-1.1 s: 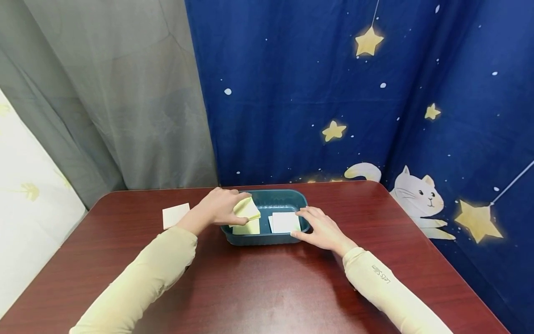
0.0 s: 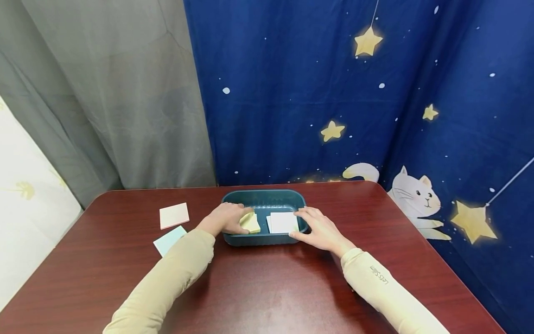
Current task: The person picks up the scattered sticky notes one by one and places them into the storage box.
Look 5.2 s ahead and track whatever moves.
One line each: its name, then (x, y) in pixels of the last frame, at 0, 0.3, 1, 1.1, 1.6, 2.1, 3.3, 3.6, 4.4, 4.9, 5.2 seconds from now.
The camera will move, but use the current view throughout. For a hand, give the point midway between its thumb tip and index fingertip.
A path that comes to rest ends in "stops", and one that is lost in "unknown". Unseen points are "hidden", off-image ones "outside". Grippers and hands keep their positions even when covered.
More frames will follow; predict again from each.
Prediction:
left hand: (247, 223) (246, 225) (245, 226) (246, 225) (243, 212) (232, 204) (176, 215) (171, 228) (170, 243) stops

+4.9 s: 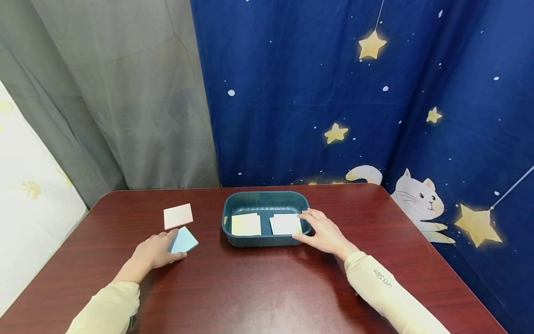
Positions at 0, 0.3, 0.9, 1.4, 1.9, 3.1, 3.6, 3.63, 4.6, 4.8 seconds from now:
light blue sticky note pad: (182, 241) (182, 242) (183, 242) (181, 242) (188, 232) (224, 200) (233, 201) (234, 201) (248, 208) (249, 209)
left hand: (176, 244) (176, 244) (177, 243) (176, 242) (182, 231) (217, 199) (226, 199) (227, 199) (241, 207) (243, 208)

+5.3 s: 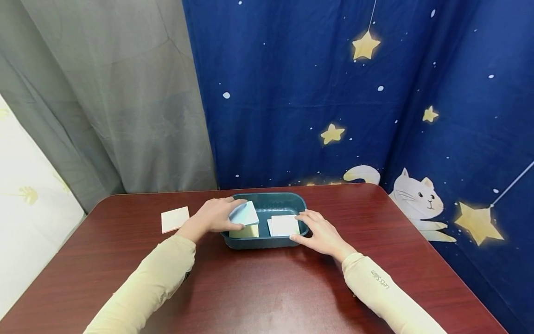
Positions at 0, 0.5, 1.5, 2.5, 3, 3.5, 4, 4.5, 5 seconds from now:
light blue sticky note pad: (244, 214) (246, 219) (246, 224) (246, 227) (246, 228) (246, 228) (245, 228) stops
left hand: (240, 215) (242, 218) (243, 224) (242, 228) (242, 228) (241, 229) (242, 228) (239, 217) (225, 207)

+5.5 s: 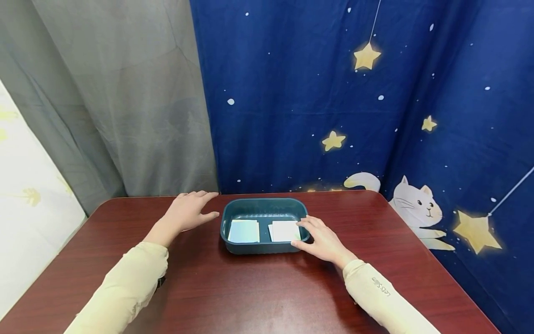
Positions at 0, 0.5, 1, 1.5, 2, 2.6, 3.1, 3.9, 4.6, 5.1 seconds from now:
left hand: (212, 204) (196, 200) (184, 201) (175, 207) (175, 216) (178, 222) (178, 226) stops

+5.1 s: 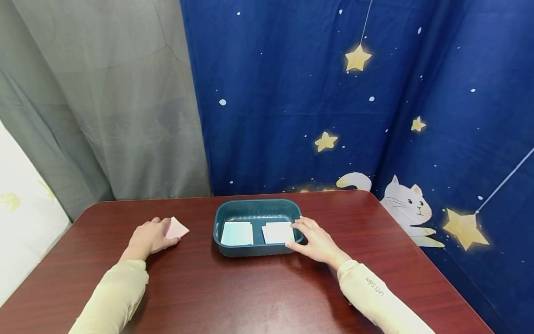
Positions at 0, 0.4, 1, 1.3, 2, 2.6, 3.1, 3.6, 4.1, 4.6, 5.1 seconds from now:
pink sticky note pad: (175, 229) (175, 231) (175, 232) (174, 234) (173, 229) (187, 212) (210, 206) (227, 211) (235, 220) (238, 228) (239, 232)
left hand: (168, 232) (169, 231) (170, 231) (170, 231) (163, 213) (180, 196) (205, 191) (222, 195) (231, 205) (235, 214) (235, 220)

